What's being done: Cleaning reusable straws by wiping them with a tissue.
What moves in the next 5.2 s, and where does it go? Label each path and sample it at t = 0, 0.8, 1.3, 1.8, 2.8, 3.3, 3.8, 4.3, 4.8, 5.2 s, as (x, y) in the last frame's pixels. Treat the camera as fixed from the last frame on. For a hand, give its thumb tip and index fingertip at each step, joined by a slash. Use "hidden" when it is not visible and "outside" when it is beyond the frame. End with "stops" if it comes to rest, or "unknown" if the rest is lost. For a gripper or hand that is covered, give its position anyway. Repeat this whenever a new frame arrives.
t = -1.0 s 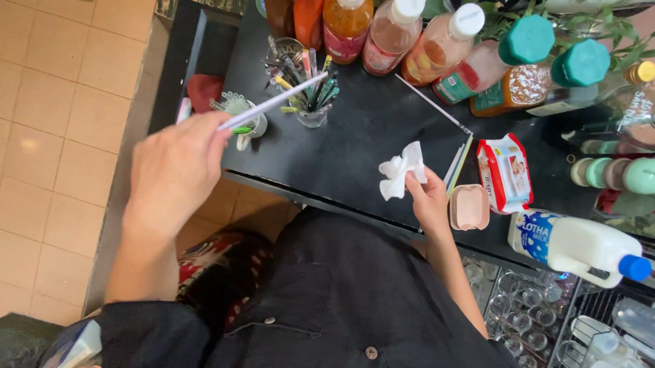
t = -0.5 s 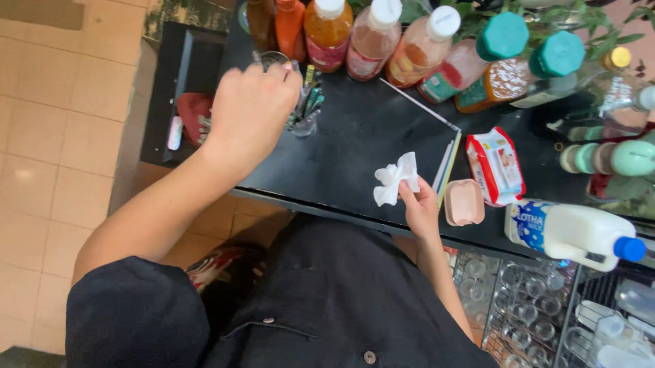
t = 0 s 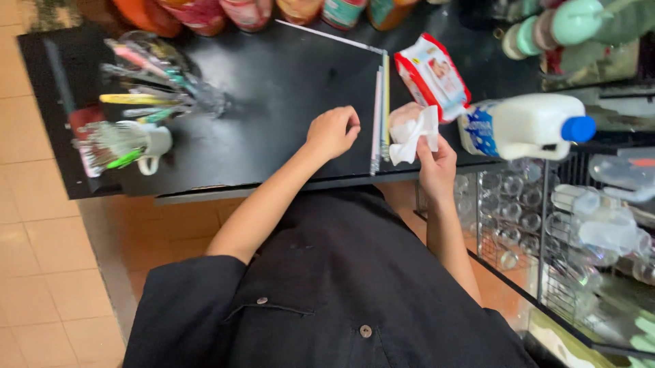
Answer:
white tissue: (413, 135) (414, 129) (323, 114) (287, 135) (306, 144) (324, 130) (391, 149) (429, 150) (409, 133) (341, 129)
pair of pink and light blue straws: (377, 121) (350, 116) (233, 183) (47, 134) hidden hidden hidden hidden hidden hidden
light blue straw: (384, 107) (384, 107) (384, 107) (384, 107) (384, 107) (384, 107) (384, 107) (387, 110) (346, 82) (303, 175)
yellow straw: (387, 107) (387, 107) (387, 107) (387, 107) (387, 107) (387, 107) (387, 107) (392, 108) (355, 87) (276, 140)
left hand: (357, 128)/(353, 125) (349, 129)/(348, 122) (267, 190)/(276, 187) (91, 144)/(87, 147) (162, 77)/(164, 83) (121, 59)/(119, 64) (331, 126)/(321, 129) (392, 111)/(378, 107) (346, 94)/(342, 93) (313, 196)/(323, 196)
right hand: (420, 140)/(414, 136) (421, 129)/(415, 125) (332, 117)/(326, 115) (295, 140)/(290, 139) (312, 144)/(307, 141) (332, 131)/(326, 128) (401, 149)/(397, 144) (435, 152)/(429, 146) (418, 139)/(411, 134) (349, 131)/(343, 126)

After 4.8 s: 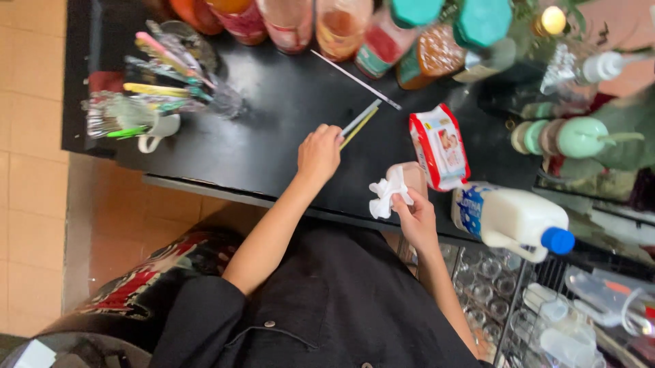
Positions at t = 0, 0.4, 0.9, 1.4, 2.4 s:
white tissue: (390, 191) (328, 169) (278, 166) (295, 177) (406, 209)
light blue straw: (345, 130) (272, 203) (88, 128) hidden hidden
yellow straw: (348, 138) (250, 167) (250, 167) (250, 167) (387, 173)
left hand: (341, 140)/(339, 138) (277, 224)/(286, 226) (54, 154)/(56, 150) (156, 103)/(154, 100) (365, 206)/(371, 174)
right hand: (396, 199)/(392, 192) (335, 174)/(331, 167) (281, 170)/(279, 165) (300, 182)/(298, 176) (410, 213)/(406, 207)

